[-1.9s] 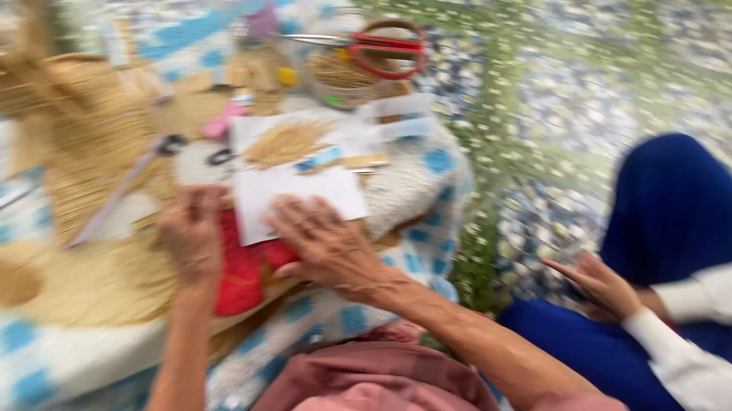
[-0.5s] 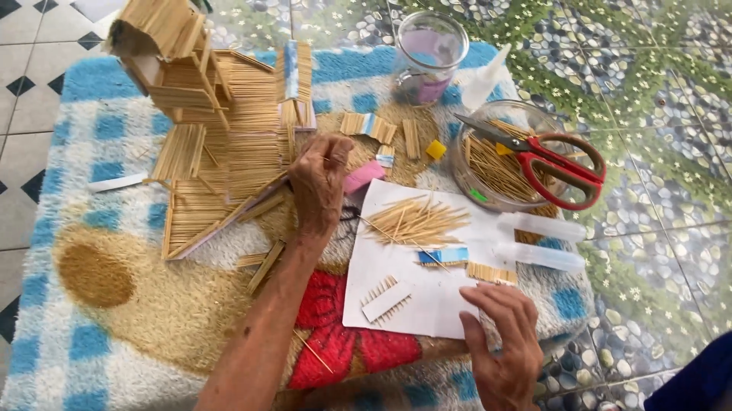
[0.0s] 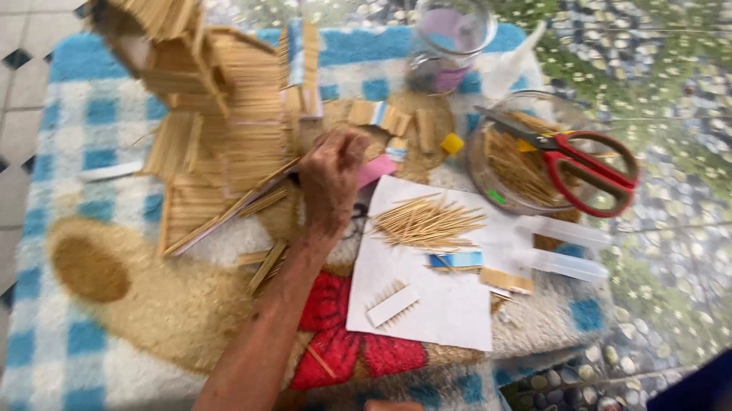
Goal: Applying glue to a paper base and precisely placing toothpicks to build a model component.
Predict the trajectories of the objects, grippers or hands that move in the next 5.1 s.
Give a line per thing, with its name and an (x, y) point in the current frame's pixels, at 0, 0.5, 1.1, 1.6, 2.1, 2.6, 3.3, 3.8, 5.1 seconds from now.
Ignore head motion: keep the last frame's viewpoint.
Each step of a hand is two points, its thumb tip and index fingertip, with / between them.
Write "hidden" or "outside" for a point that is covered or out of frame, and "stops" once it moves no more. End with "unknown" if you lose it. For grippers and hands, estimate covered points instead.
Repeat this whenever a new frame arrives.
paper-backed panel of short toothpicks: (506, 281) (506, 281) (506, 281) (506, 281) (506, 281) (492, 285) (431, 313) (407, 316) (408, 312)
left hand: (372, 137)/(365, 152) (366, 151)/(362, 154) (361, 146)/(358, 156) (356, 146)/(358, 151) (363, 143)/(361, 150) (365, 140)/(358, 153) (363, 141)/(358, 155) (358, 144)/(356, 155) (355, 148)/(349, 162)

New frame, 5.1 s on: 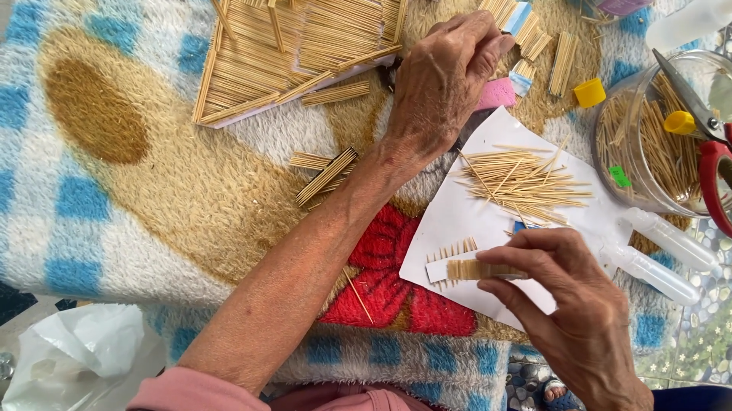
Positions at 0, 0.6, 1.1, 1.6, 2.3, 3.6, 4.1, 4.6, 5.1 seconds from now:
paper-backed panel of short toothpicks: (478, 269) (454, 267) stops
left hand: (510, 40)/(483, 62) (509, 42)/(481, 62) (507, 41)/(487, 55) (505, 44)/(491, 53) (514, 38)/(477, 66) (505, 48)/(481, 68) (522, 41)/(487, 75) (533, 37)/(492, 72) (531, 37)/(494, 72)
right hand: (480, 283)/(481, 254) (464, 272)/(461, 250) (462, 273)/(460, 250) (461, 272)/(457, 250) (490, 263)/(495, 241) (353, 388)/(376, 410) (348, 369)/(371, 391) (346, 364)/(354, 387) (372, 374)/(365, 389)

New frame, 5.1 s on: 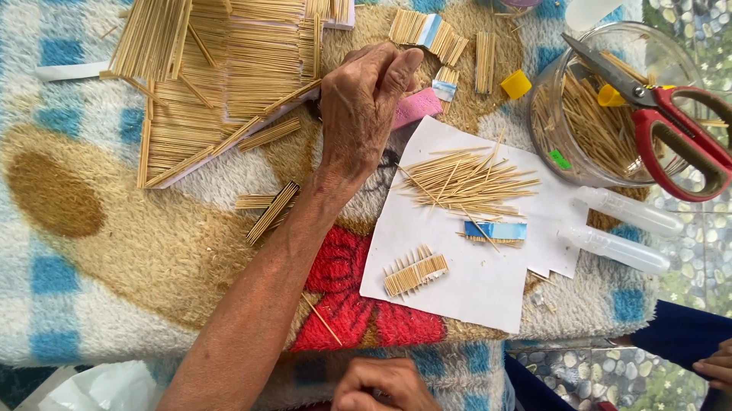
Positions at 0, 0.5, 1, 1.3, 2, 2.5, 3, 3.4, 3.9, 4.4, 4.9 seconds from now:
paper-backed panel of short toothpicks: (415, 275) (415, 275) (414, 287) (415, 308) (512, 277) stops
red-handled scissors: (652, 100) (652, 100) (652, 100) (652, 100) (652, 100) (656, 101) (645, 57) (653, 43) (641, 45) stops
yellow and white glue stick: (611, 96) (611, 96) (611, 96) (611, 96) (611, 96) (611, 96) (611, 96) (611, 96) (617, 96) (625, 95) (523, 242)
left hand: (414, 56)/(404, 88) (414, 59)/(391, 90) (412, 62)/(392, 88) (414, 60)/(392, 87) (435, 52)/(416, 86) (434, 52)/(420, 79) (434, 43)/(419, 91) (432, 42)/(419, 89) (433, 44)/(416, 89) (426, 56)/(410, 80) (472, 145)/(434, 165)
right hand: (340, 392)/(342, 407) (437, 285)/(452, 250) (438, 284)/(448, 272) (453, 304)/(456, 302) (650, 250)/(658, 240) (703, 155)/(731, 109) (696, 88)/(720, 51) (675, 86)/(695, 57) (650, 80)/(642, 87) (636, 114)/(679, 83) (552, 268)/(568, 249)

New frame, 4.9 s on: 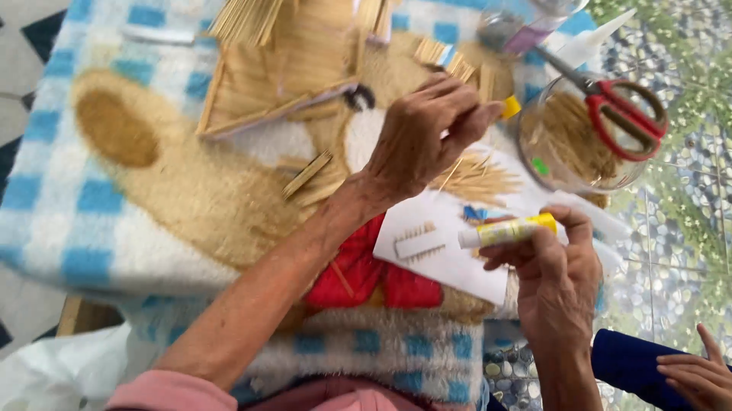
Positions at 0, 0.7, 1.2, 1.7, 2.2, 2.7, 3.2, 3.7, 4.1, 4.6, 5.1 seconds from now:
yellow and white glue stick: (508, 231) (471, 221) (468, 222) (426, 287) (436, 334) (423, 305) (473, 231) (437, 233) (424, 240) (438, 231) (449, 232)
left hand: (491, 115)/(458, 134) (398, 322)/(399, 286) (394, 320)/(396, 292) (426, 362)/(420, 320) outside/(447, 360) (440, 393)/(424, 350) (386, 289)/(393, 262) (408, 318)/(396, 275) (411, 319)/(393, 275) (407, 315)/(392, 276) (404, 309)/(389, 273)
right hand: (535, 230)/(546, 221) (493, 239)/(485, 215) (483, 245)/(475, 227) (428, 367)/(444, 311) (489, 404)/(441, 365) (461, 351)/(422, 320) (505, 264)/(489, 233) (426, 267)/(439, 240) (415, 277)/(418, 255) (425, 271)/(428, 246) (436, 266)/(440, 241)

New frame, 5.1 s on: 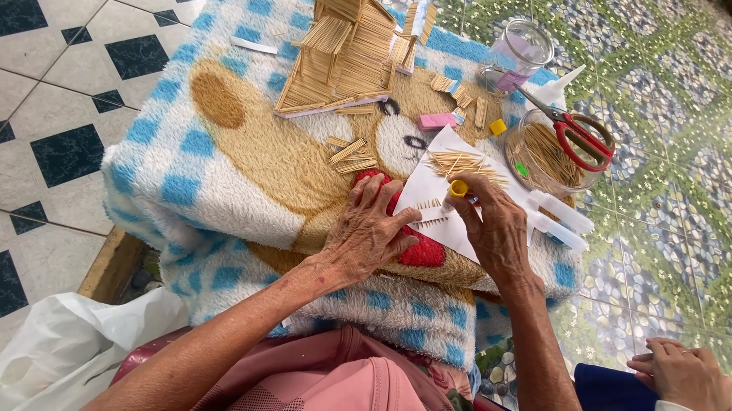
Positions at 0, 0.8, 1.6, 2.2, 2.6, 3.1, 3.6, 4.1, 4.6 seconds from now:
yellow and white glue stick: (455, 194) (450, 200) (444, 201) (442, 202) (439, 201) stops
left hand: (421, 240)/(411, 214) (419, 235)/(411, 213) (408, 222)/(404, 215) (407, 224)/(404, 216) (408, 222)/(404, 217) (407, 223)/(404, 218) (403, 220)/(407, 204) (406, 223)/(405, 215) (419, 257)/(413, 247)
right hand: (449, 196)/(452, 179) (451, 201)/(457, 186) (445, 201)/(451, 188) (443, 202)/(449, 188) (437, 202)/(443, 186) (431, 203)/(436, 187) (427, 204)/(432, 188) (425, 206)/(435, 191) (424, 204)/(441, 190)

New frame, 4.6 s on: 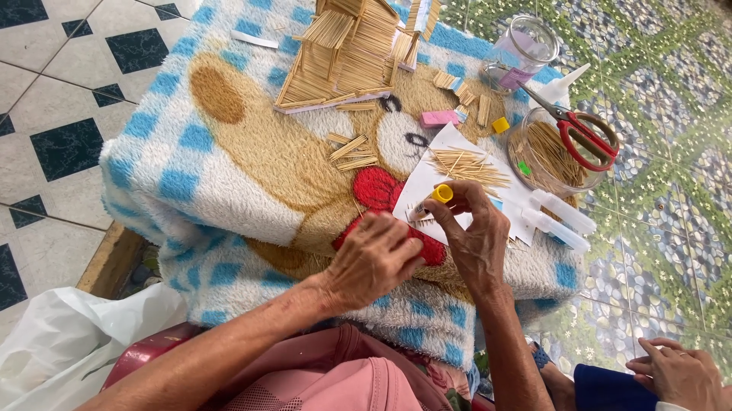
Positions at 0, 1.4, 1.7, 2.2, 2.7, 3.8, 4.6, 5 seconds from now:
yellow and white glue stick: (435, 200) (427, 200) (424, 199) (428, 197) (431, 196) (437, 196) (464, 193) (451, 201)
left hand: (420, 256)/(413, 245) (423, 275)/(421, 275) (425, 272)/(422, 274) (418, 276)/(422, 260) (396, 271)/(411, 220) (403, 260)/(403, 225) (414, 259)/(406, 226) (413, 259)/(407, 227)
right hand: (425, 202)/(442, 188) (419, 206)/(427, 184) (417, 204)/(426, 184) (422, 201)/(431, 181) (424, 200)/(431, 182) (433, 198)/(439, 180) (456, 197)/(464, 178) (444, 208)/(450, 188)

